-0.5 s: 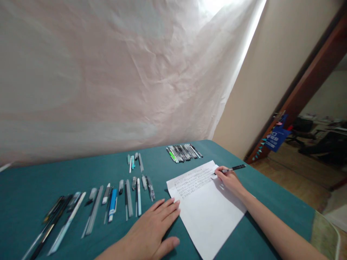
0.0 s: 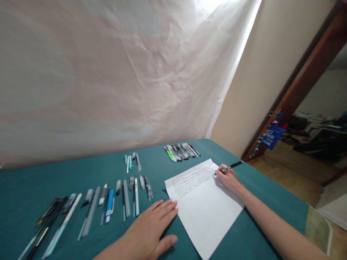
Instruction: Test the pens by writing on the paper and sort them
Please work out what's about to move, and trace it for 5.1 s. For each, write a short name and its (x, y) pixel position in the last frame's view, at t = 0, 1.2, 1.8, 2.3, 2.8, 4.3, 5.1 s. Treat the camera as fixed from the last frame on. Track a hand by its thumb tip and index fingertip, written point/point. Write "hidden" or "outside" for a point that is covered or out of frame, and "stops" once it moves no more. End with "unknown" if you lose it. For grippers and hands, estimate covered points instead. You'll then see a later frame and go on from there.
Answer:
black pen: (230, 168) (229, 168) (229, 168) (231, 168) (187, 200) (153, 165) (158, 155)
right hand: (218, 171)/(220, 175) (218, 172)/(220, 176) (218, 172)/(219, 176) (218, 171)/(220, 175) (181, 187)/(179, 186) (157, 160)/(158, 156) (164, 155)/(165, 154)

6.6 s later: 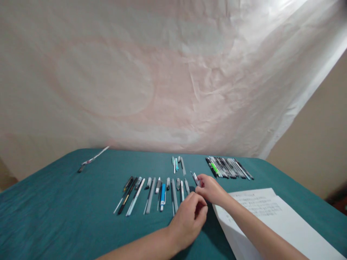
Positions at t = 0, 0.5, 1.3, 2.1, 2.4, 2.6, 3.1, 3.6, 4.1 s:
clear pen barrel: (196, 181) (192, 187) (204, 186) (208, 200) (209, 197) (214, 207) (212, 205) (206, 200) (207, 198)
thin black ink refill: (194, 178) (195, 176) (220, 161) (208, 183) (210, 184) (215, 197) (213, 194) (207, 188) (209, 186)
left hand: (206, 208)/(207, 209) (197, 191)/(194, 184) (202, 198)/(204, 195) (207, 207)/(207, 207) (206, 207)/(209, 204) (212, 221)/(213, 216) (210, 216)/(212, 210) (208, 209)/(209, 205) (208, 208)/(210, 205)
right hand: (198, 188)/(195, 181) (192, 187)/(194, 188) (217, 161)/(216, 165) (207, 190)/(206, 193) (213, 165)/(203, 173) (194, 183)/(193, 183) (191, 188)/(186, 183) (191, 190)/(191, 188) (216, 164)/(211, 162)

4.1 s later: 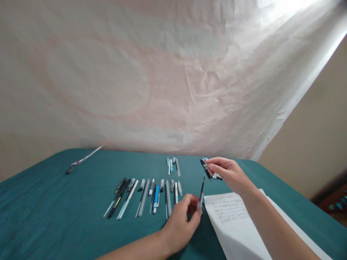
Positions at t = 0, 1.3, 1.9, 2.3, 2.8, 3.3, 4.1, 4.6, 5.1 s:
clear pen barrel: (200, 200) (203, 201) (202, 200) (199, 200) (199, 199) (200, 197) (199, 197) (198, 193) (198, 191)
frosted pen grip section: (179, 188) (179, 188) (179, 188) (179, 188) (185, 185) (214, 157) (207, 166) (203, 173) (203, 173)
left hand: (201, 210)/(203, 208) (201, 209)/(205, 208) (200, 211)/(203, 205) (198, 209)/(201, 205) (199, 208)/(201, 204) (200, 207)/(201, 205) (200, 206)/(201, 204) (198, 202)/(199, 200) (197, 202)/(199, 199)
right hand: (210, 166)/(205, 164) (215, 177)/(215, 179) (200, 181)/(199, 184) (185, 199)/(177, 192) (188, 188)/(189, 187) (215, 158)/(208, 155) (208, 169)/(204, 169) (202, 177)/(202, 178) (198, 179)/(203, 181)

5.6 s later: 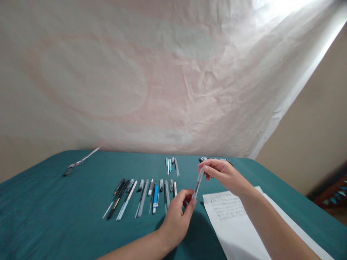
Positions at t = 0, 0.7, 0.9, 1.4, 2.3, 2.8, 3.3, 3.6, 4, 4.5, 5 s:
clear pen barrel: (197, 188) (198, 188) (197, 188) (198, 187) (197, 189) (196, 188) (199, 189) (201, 195) (199, 197) (199, 199) (199, 201)
frosted pen grip section: (201, 174) (201, 175) (201, 176) (201, 176) (199, 178) (198, 177) (202, 171) (200, 175) (195, 178) (194, 180) (191, 179)
left hand: (196, 201)/(197, 197) (195, 201)/(198, 197) (196, 201)/(198, 198) (196, 201)/(198, 197) (197, 203)/(197, 200) (196, 203)/(196, 200) (204, 213)/(198, 189) (211, 228)/(206, 196) (213, 232)/(205, 206) (214, 234)/(205, 209) (213, 229)/(204, 201)
right hand: (205, 168)/(199, 169) (204, 167)/(197, 171) (204, 167)/(198, 171) (201, 168)/(199, 172) (198, 169)/(201, 174) (199, 168)/(194, 172) (204, 163)/(199, 165) (201, 166)/(196, 167) (195, 172)/(190, 173) (194, 172)/(188, 174) (201, 195)/(190, 191)

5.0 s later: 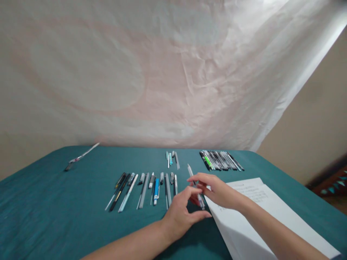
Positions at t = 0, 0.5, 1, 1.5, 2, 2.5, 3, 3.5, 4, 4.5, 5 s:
clear pen barrel: (198, 193) (279, 181) (278, 187) (276, 187) (285, 185) (293, 192) (288, 192) (288, 191) (288, 191) (292, 192) (272, 206)
white paper with handwriting: (249, 219) (249, 219) (256, 225) (254, 221) (250, 217) stops
left hand: (211, 219)/(203, 193) (219, 233)/(224, 216) (214, 228)/(220, 215) (218, 233)/(224, 221) (217, 233)/(223, 222) (217, 231)/(223, 222) (217, 230)/(223, 222) (217, 230)/(224, 222) (218, 230)/(224, 222) (218, 231)/(225, 223) (218, 235)/(226, 219)
right hand: (200, 188)/(189, 184) (268, 182)/(265, 176) (267, 186)/(266, 182) (266, 185)/(265, 181) (265, 180)/(261, 183) (265, 190)/(265, 194) (264, 190)/(266, 197) (264, 191)/(267, 197) (265, 191)/(268, 197) (267, 190)/(268, 197) (252, 192)/(247, 190)

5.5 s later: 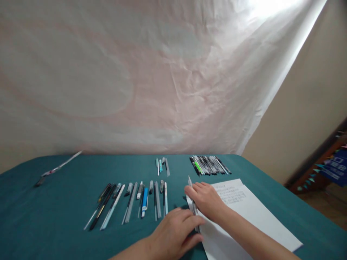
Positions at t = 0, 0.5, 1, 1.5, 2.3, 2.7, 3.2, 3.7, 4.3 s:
clear pen barrel: (194, 204) (190, 199) (204, 171) (224, 163) (220, 168) stops
white pen barrel: (166, 199) (166, 199) (166, 199) (166, 199) (166, 199) (166, 199) (170, 191) (173, 180) (184, 187)
thin black ink refill: (164, 201) (164, 201) (164, 201) (164, 201) (164, 201) (167, 198) (172, 195) (173, 184) (184, 171)
left hand: (204, 244)/(206, 226) (202, 234)/(201, 220) (197, 229)/(199, 207) (194, 225)/(198, 215) (197, 239)/(201, 230) (199, 252)/(202, 244) (196, 242)/(200, 237) (179, 203)/(179, 203) (182, 200)/(185, 194)
right hand: (189, 194)/(189, 196) (194, 188)/(188, 178) (203, 171)/(202, 174) (225, 163)/(226, 166) (181, 176)/(179, 175) (162, 201)/(163, 203) (175, 200)/(173, 190) (175, 192)/(173, 188) (182, 169)/(183, 172)

